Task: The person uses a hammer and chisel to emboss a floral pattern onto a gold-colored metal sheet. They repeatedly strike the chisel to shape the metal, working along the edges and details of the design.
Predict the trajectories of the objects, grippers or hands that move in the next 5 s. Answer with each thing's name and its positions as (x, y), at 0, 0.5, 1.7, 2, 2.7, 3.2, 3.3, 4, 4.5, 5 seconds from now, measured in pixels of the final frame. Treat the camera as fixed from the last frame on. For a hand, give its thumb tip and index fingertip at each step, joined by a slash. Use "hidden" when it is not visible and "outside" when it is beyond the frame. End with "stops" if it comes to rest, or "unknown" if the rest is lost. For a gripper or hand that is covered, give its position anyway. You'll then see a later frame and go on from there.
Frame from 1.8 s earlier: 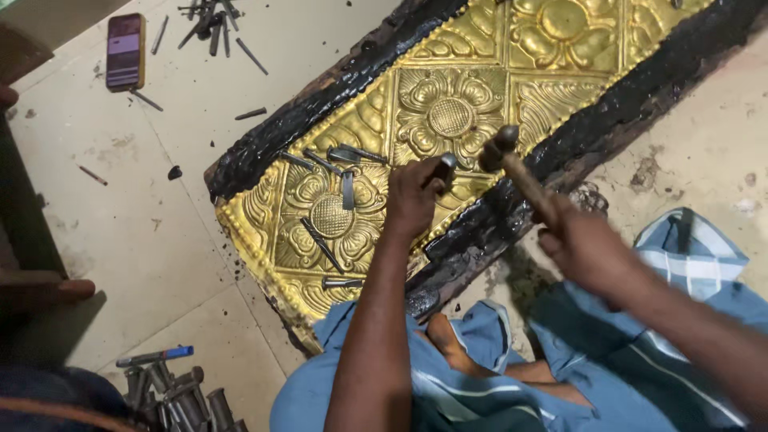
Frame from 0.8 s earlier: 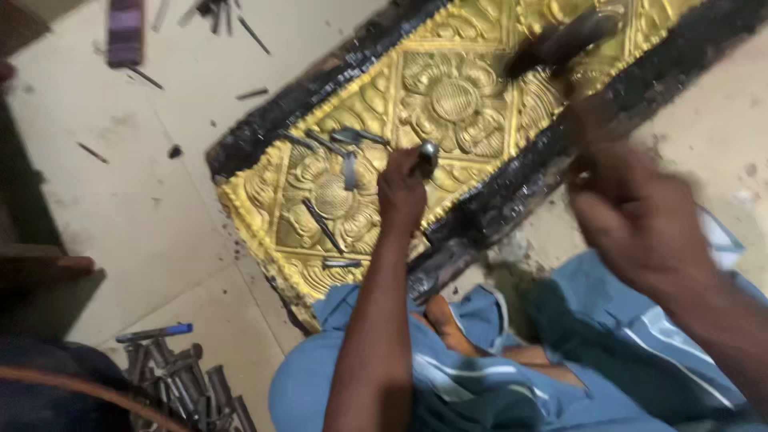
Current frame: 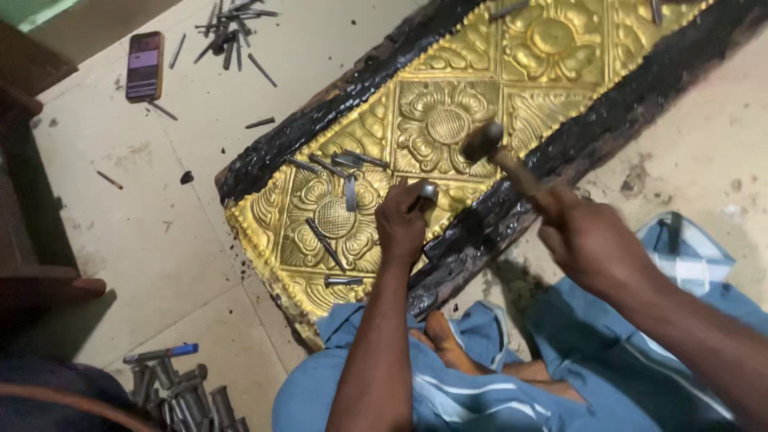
wooden-handled ball-peen hammer: (509, 166) (524, 169) (501, 212) (639, 258) (508, 196) (540, 179) (663, 138) (500, 201) (524, 169) (618, 105)
thick steel chisel punch: (424, 197) (427, 190) (438, 205) (443, 212) (432, 201) (433, 179) (429, 181) (430, 188) (428, 171) (425, 173)
left hand: (431, 192)/(430, 177) (431, 192)/(431, 181) (439, 207)/(443, 194) (438, 209)/(445, 195) (427, 199)/(438, 182) (420, 189)/(429, 169) (423, 191)/(429, 169) (429, 184)/(437, 174) (433, 179)/(428, 160) (425, 189)/(430, 178)
right hand: (549, 223)/(556, 210) (563, 241)/(556, 220) (550, 257)/(555, 241) (570, 256)/(571, 241) (547, 250)/(551, 228) (559, 247)/(560, 220) (582, 233)/(597, 207) (541, 256)/(536, 224) (555, 229)/(561, 205) (581, 222)/(589, 207)

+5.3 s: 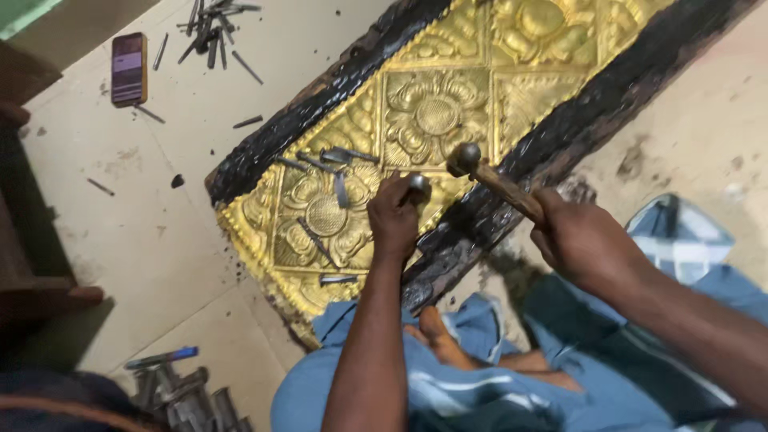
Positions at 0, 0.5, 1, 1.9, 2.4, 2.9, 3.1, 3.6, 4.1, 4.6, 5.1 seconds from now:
wooden-handled ball-peen hammer: (492, 180) (507, 177) (615, 128) (531, 176) (570, 141) (706, 90) (537, 180) (498, 175) (503, 161) (511, 116) (527, 75)
thick steel chisel punch: (413, 188) (428, 184) (432, 180) (422, 175) (419, 185) (415, 183) (434, 187) (420, 173) (412, 173) (411, 155) (403, 151)
left hand: (421, 187)/(424, 174) (432, 187)/(432, 173) (429, 190)/(439, 172) (414, 188)/(423, 168) (413, 195)/(424, 179) (413, 184)/(415, 168) (422, 188)/(436, 172) (416, 179)/(423, 160) (416, 173)/(417, 161) (412, 171)/(407, 154) (411, 171)/(408, 164)
right hand: (538, 232)/(538, 207) (555, 237)/(546, 205) (569, 231)/(576, 209) (556, 249)/(559, 218) (570, 234)/(570, 211) (600, 216)/(606, 197) (533, 233)/(539, 234) (530, 229)/(535, 207) (540, 209)/(545, 200) (539, 190)/(532, 162) (541, 175)/(547, 135)

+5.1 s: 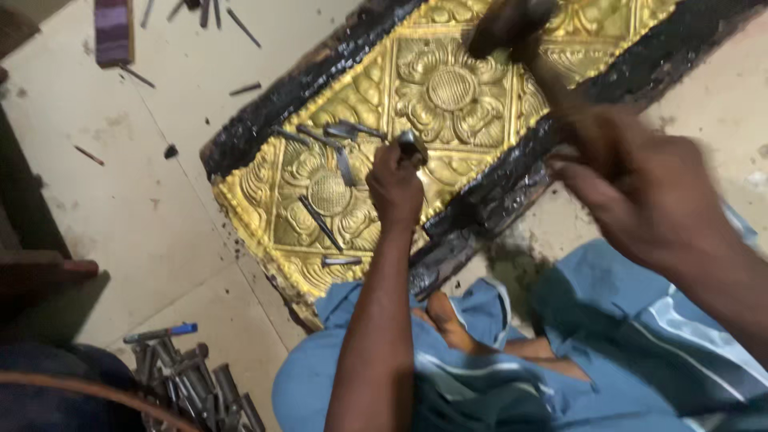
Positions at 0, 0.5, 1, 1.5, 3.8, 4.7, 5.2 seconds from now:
wooden-handled ball-peen hammer: (546, 74) (698, 44) (718, 89) (735, 129) (505, 196) (512, 188) (568, 158)
thick steel chisel punch: (409, 148) (417, 158) (421, 174) (424, 164) (435, 186) (446, 195) (443, 178)
left hand: (416, 168)/(414, 161) (415, 172)/(410, 160) (413, 180)/(416, 157) (422, 178)/(422, 161) (431, 190)/(444, 173) (436, 190)/(449, 172) (443, 191)/(447, 179)
right hand: (555, 177)/(562, 137) (606, 148)/(609, 112) (591, 199)/(592, 162) (585, 187)/(586, 168) (552, 241)/(552, 222) (561, 235)/(563, 217) (583, 235)/(590, 211)

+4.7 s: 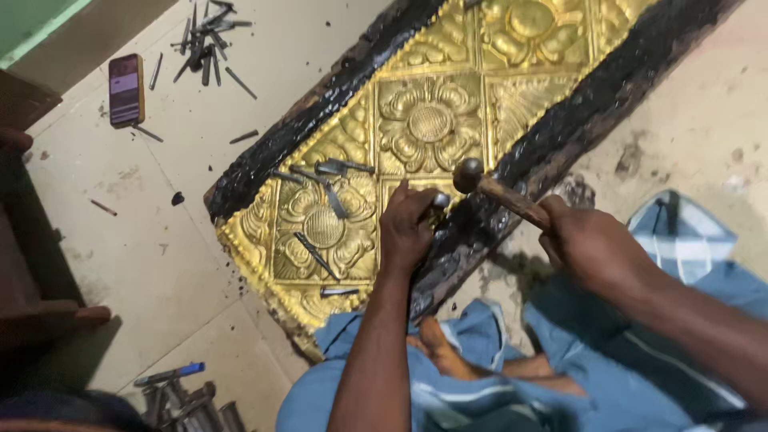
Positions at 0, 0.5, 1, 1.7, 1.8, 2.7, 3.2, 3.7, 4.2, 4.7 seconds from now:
wooden-handled ball-peen hammer: (499, 193) (550, 160) (571, 219) (535, 321) (536, 319) (542, 270) (559, 255) (566, 248) (567, 208) (570, 111)
thick steel chisel punch: (436, 204) (431, 188) (392, 173) (307, 200) (309, 210) (321, 219) (339, 223) (364, 208) (380, 196) (388, 197)
left hand: (425, 200)/(436, 182) (433, 200)/(435, 188) (390, 189)/(391, 164) (313, 197)/(308, 189) (319, 206)/(311, 199) (340, 221)/(335, 217) (356, 228)/(340, 219) (383, 208)/(365, 199) (387, 200)/(376, 182) (388, 196)/(387, 184)
right hand: (550, 236)/(552, 219) (571, 235)/(576, 211) (576, 283)/(581, 260) (569, 367)/(563, 368) (568, 357)/(573, 353) (557, 282)/(554, 274) (607, 275)/(587, 254) (576, 280)/(581, 274) (556, 204)/(561, 174) (499, 178)/(498, 144)

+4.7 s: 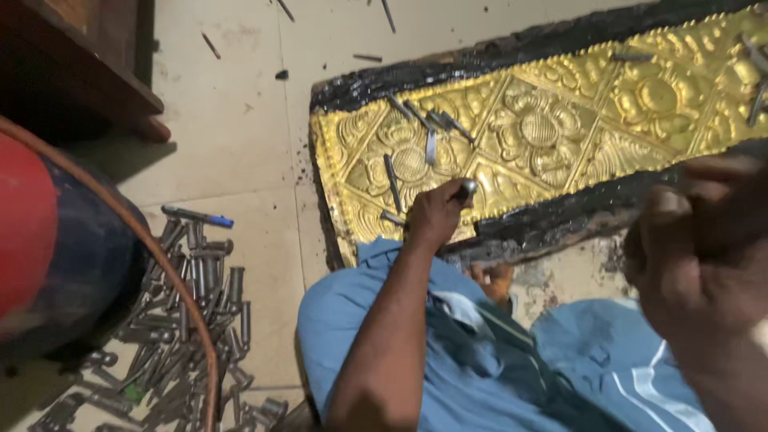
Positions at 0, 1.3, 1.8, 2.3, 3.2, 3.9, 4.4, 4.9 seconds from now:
wooden-handled ball-peen hammer: (738, 186) (707, 289) (607, 240) (543, 230) (719, 161) (521, 228) (538, 222) (560, 202)
thick steel chisel punch: (463, 192) (474, 200) (476, 202) (468, 201) (450, 202) (454, 209) (455, 206) (458, 191)
left hand: (466, 191)/(468, 182) (471, 207)/(476, 189) (470, 211)/(478, 189) (464, 203)/(471, 183) (447, 206)/(459, 186) (457, 209)/(464, 196) (454, 200)/(465, 186) (458, 191)/(457, 177)
right hand: (637, 210)/(652, 185) (620, 276)/(635, 259) (570, 283)/(580, 262) (549, 282)/(560, 267) (604, 240)/(622, 215) (535, 281)/(549, 263) (548, 274)/(559, 253) (565, 264)/(567, 214)

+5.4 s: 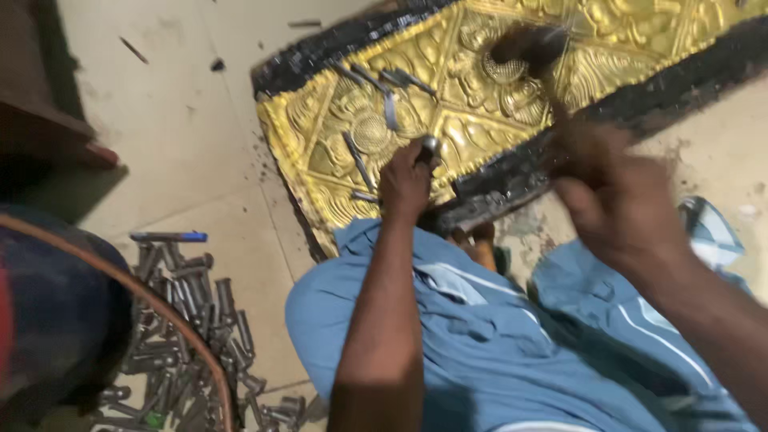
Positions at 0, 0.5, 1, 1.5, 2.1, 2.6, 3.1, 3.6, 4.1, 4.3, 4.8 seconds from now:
wooden-handled ball-peen hammer: (550, 90) (715, 118) (615, 194) (470, 182) (521, 176) (593, 149) (628, 162) (634, 191) (586, 252) (500, 205) (512, 192)
thick steel chisel punch: (427, 152) (436, 160) (434, 171) (426, 170) (430, 173) (426, 167) (427, 174) (421, 181) (429, 196) (421, 203) (421, 180)
left hand: (421, 165)/(420, 144) (430, 166)/(433, 143) (434, 176)/(436, 157) (419, 172)/(426, 153) (426, 172)/(430, 157) (423, 179)/(429, 162) (423, 177)/(431, 161) (415, 186)/(428, 165) (425, 195)/(436, 174) (427, 196)/(432, 173) (419, 187)/(425, 173)
right hand: (555, 188)/(553, 149) (583, 205)/(595, 183) (541, 227)/(542, 210) (523, 215)/(521, 204) (531, 233)/(539, 209) (565, 230)/(580, 207) (582, 230)/(595, 206) (563, 235)/(570, 212) (540, 250)/(542, 206) (520, 254)/(527, 226) (523, 263)/(532, 229)

